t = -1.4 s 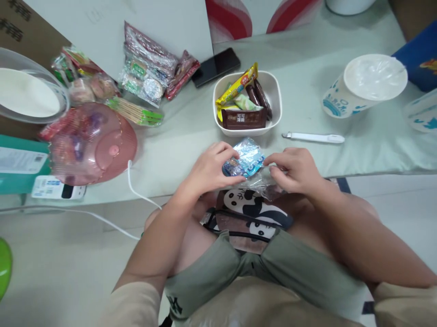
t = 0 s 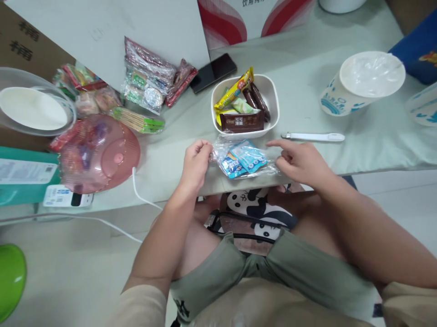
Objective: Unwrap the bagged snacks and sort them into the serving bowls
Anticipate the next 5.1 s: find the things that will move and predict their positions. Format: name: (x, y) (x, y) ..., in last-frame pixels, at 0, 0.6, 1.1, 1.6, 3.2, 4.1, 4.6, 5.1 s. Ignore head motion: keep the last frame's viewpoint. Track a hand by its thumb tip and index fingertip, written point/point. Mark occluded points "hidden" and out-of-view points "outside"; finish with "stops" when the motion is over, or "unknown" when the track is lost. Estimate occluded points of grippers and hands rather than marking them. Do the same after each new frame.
blue snack packets: (242, 160) (240, 158) (243, 155) (243, 156) (232, 164) (235, 159) (235, 159) (240, 154)
clear plastic wrap sheet: (247, 161) (241, 158) (236, 150) (235, 156) hidden (224, 184) stops
left hand: (211, 148)/(211, 152) (221, 142)/(218, 151) (194, 143)/(194, 151) (209, 145)/(207, 150) unknown
right hand: (280, 158)/(266, 146) (259, 169)/(250, 169) (289, 163)/(286, 167) (264, 170)/(255, 169) (239, 173)/(235, 156) (249, 165)/(231, 146) (234, 173)/(227, 146) (246, 164)/(233, 143)

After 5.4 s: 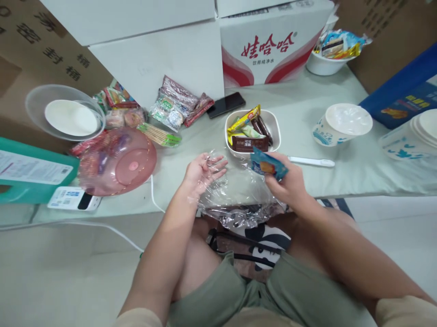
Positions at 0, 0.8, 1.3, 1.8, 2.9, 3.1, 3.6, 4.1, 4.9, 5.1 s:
blue snack packets: (267, 164) (249, 130) stops
clear plastic wrap sheet: (238, 193) (243, 186) (238, 187) (229, 192) (231, 177) (228, 178) (239, 189) (236, 185) stops
left hand: (209, 170)/(209, 158) (211, 169)/(210, 157) (218, 158)/(211, 158) (188, 138)/(196, 153) (194, 143)/(195, 152) (192, 151)/(188, 151) (233, 187)/(234, 179) (229, 186)/(227, 165) (224, 215)/(239, 202) (220, 201)/(223, 205)
right hand: (266, 174)/(259, 154) (260, 137)/(261, 119) (266, 161)/(262, 157) (257, 171)/(261, 153) (269, 205)/(262, 189) (271, 203)/(259, 189) (255, 208)/(248, 201) (271, 212)/(262, 213) (276, 229)/(251, 203) (277, 222)/(249, 203)

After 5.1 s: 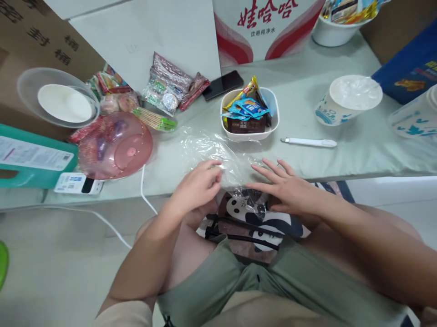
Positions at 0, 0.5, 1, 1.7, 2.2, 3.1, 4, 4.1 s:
clear plastic wrap sheet: (229, 168) (235, 171) (237, 165) (234, 173) (238, 163) (246, 156) (263, 175) (262, 174)
left hand: (214, 183)/(218, 187) (218, 195)/(225, 175) (197, 167)/(196, 168) (201, 171)/(193, 176) (201, 153)/(196, 160) (212, 139)/(208, 136) (242, 180)/(259, 178) (242, 180)/(258, 176)
right hand: (273, 204)/(245, 185) (267, 178)/(254, 177) (285, 171)/(278, 165) (271, 163)/(270, 169) (275, 164)/(279, 146) (250, 176)/(243, 158) (277, 186)/(268, 184) (276, 187)/(267, 185)

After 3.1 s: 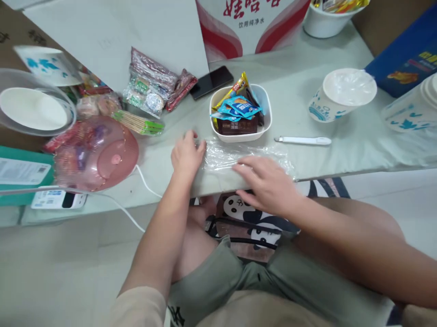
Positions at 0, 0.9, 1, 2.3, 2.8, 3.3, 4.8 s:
clear plastic wrap sheet: (239, 159) (258, 177) (257, 177) (304, 144) (348, 155) (327, 120) hidden
paper cup with plastic scraps: (343, 94) (343, 94) (343, 94) (343, 94) (343, 94) (343, 94) (320, 85)
left hand: (203, 141)/(198, 139) (236, 184)/(254, 181) (236, 184)/(253, 180) (266, 154)/(259, 141) (291, 170)/(286, 168) (272, 146)/(268, 143) (283, 161)/(280, 161)
right hand: (245, 182)/(236, 163) (273, 188)/(264, 187) (272, 189)/(263, 188) (286, 178)/(271, 159) (307, 153)/(297, 146) (280, 143)/(276, 141) (305, 99)/(311, 100)

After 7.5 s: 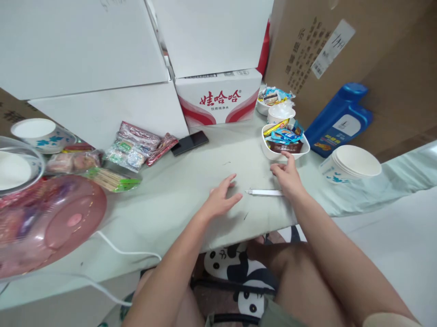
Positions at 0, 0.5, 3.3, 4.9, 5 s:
blue snack packets: (285, 137) (281, 121) hidden (285, 113) (285, 113)
white square snack bowl: (285, 144) (283, 127) (286, 118) stops
pink translucent bowl: (48, 224) (48, 224) outside (174, 182) (174, 182)
green-ended biscuit stick pack: (112, 180) (112, 180) (112, 180) (67, 191) (81, 238)
left hand: (241, 194)/(237, 175) (241, 196)/(240, 180) outside (58, 203)/(87, 188) (86, 206)/(120, 199)
right hand: (272, 164)/(281, 151) (273, 138)/(273, 139) (71, 243)/(75, 241) (224, 208)/(217, 203) (238, 206)/(232, 201)

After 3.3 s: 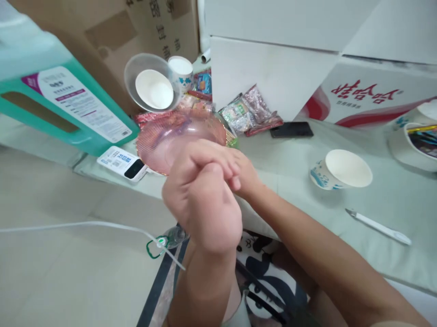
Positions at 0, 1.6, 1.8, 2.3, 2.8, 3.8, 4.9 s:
pink translucent bowl: (179, 144) (297, 156) stops
green-ended biscuit stick pack: (230, 139) (254, 120) (260, 167) (321, 199) (361, 242) (375, 214) (380, 225)
white utility knife: (379, 227) (379, 227) (379, 227) (371, 215) outside (397, 236) outside
left hand: (221, 155)/(233, 189) (252, 127)/(251, 126) (274, 142)/(285, 150) (334, 183)/(340, 198) unknown
right hand: (210, 164)/(211, 165) (356, 210)/(364, 202) (366, 216)/(362, 208) (388, 226)/(380, 221) (402, 246)/(395, 240) (403, 246)/(382, 262) (381, 236)/(374, 215)

